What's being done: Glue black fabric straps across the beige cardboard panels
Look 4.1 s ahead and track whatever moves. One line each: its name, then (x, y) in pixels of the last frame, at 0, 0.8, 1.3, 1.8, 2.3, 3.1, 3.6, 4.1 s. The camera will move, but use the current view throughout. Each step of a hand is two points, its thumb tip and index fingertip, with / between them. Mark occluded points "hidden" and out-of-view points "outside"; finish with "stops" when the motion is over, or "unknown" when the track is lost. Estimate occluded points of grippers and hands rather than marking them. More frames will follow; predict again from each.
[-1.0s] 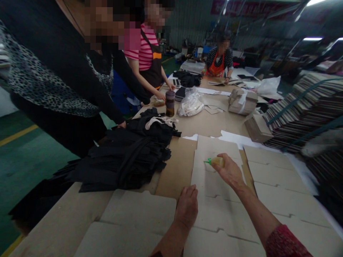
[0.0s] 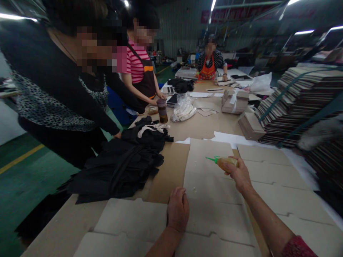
glue bottle with green nozzle: (219, 160) (239, 151) (237, 148) (236, 149) (219, 145) (208, 143) (206, 143) (222, 143)
left hand: (183, 194)/(187, 190) (185, 172)/(191, 167) stops

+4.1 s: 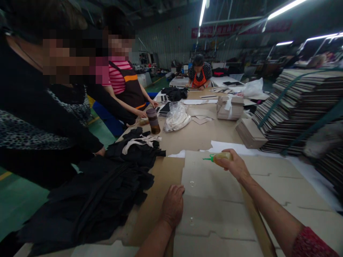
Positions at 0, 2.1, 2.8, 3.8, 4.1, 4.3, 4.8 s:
left hand: (179, 196)/(186, 190) (186, 187)/(183, 182) unknown

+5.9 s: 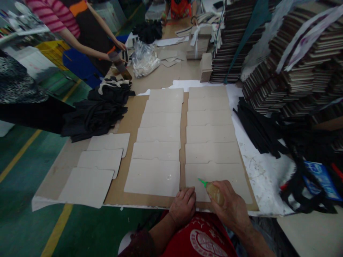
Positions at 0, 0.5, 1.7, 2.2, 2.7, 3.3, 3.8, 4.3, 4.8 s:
glue bottle with green nozzle: (214, 192) (212, 195) (212, 167) (210, 163) (214, 161) (249, 167) (247, 163) (244, 164) (248, 147)
left hand: (193, 203)/(196, 194) (193, 204)/(196, 194) (189, 169)/(192, 163) (189, 169)/(193, 164) (188, 169)/(192, 165) (187, 155)/(192, 149) stops
right hand: (213, 195)/(212, 185) (213, 199)/(210, 189) (208, 168)/(213, 161) (209, 164)/(211, 157) (211, 162)/(216, 156) (244, 165)/(251, 162) (243, 162)/(248, 158) (241, 164)/(246, 160) (243, 146)/(251, 143)

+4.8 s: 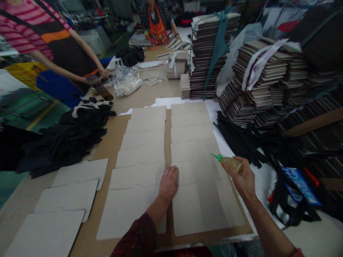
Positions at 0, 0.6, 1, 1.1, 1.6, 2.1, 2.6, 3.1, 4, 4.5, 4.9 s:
glue bottle with green nozzle: (230, 163) (221, 155) (220, 157) (219, 156) (223, 151) (193, 158) (191, 154) (195, 151) (186, 135) (188, 136) (214, 126)
left hand: (172, 178)/(178, 169) (171, 177)/(177, 169) (172, 178)/(177, 169) (171, 178)/(177, 169) (172, 177)/(178, 169) (174, 177)/(178, 169) (174, 177)/(178, 169) (171, 177)/(178, 171) (173, 148)/(176, 145) stops
right hand: (225, 163)/(233, 159) (217, 155)/(222, 150) (215, 157)/(221, 153) (214, 157)/(220, 153) (216, 152)/(224, 148) (190, 160)/(194, 153) (188, 156)/(190, 150) (190, 153)/(195, 148) (184, 137)/(186, 132) (185, 137)/(187, 132) (209, 126)/(216, 123)

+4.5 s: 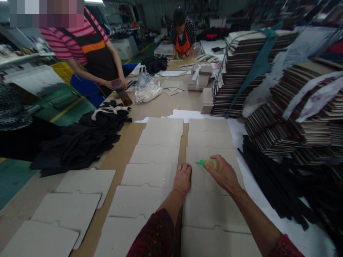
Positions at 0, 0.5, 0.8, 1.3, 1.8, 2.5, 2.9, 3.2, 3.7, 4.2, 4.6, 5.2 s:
glue bottle with green nozzle: (211, 164) (247, 160) (250, 168) (246, 164) (243, 165) (237, 144) (237, 140) (239, 141) (231, 139) (207, 139) (208, 137) (217, 137)
right hand: (207, 165)/(210, 159) (242, 160)/(249, 155) (245, 168)/(250, 163) (242, 164)/(246, 159) (239, 165)/(244, 160) (233, 144)/(239, 141) (233, 141)/(237, 137) (234, 142)/(238, 138) (227, 139)/(232, 136) (205, 141)/(207, 136) (205, 139)/(207, 134) (214, 136)/(218, 134)

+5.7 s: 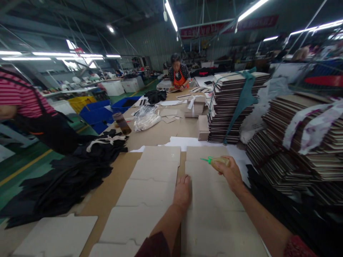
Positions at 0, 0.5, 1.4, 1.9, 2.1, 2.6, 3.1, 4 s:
glue bottle with green nozzle: (219, 162) (205, 155) (203, 152) (222, 152) (231, 152) (230, 151) (230, 153) (258, 202)
left hand: (184, 187)/(191, 178) (184, 189)/(191, 181) (185, 188)/(191, 180) (183, 187)/(190, 180) (183, 188)/(190, 180) (183, 187)/(190, 180) (183, 188)/(190, 180) (188, 180)/(186, 174)
right hand: (216, 162)/(221, 158) (202, 156)/(205, 151) (200, 154)/(202, 150) unknown

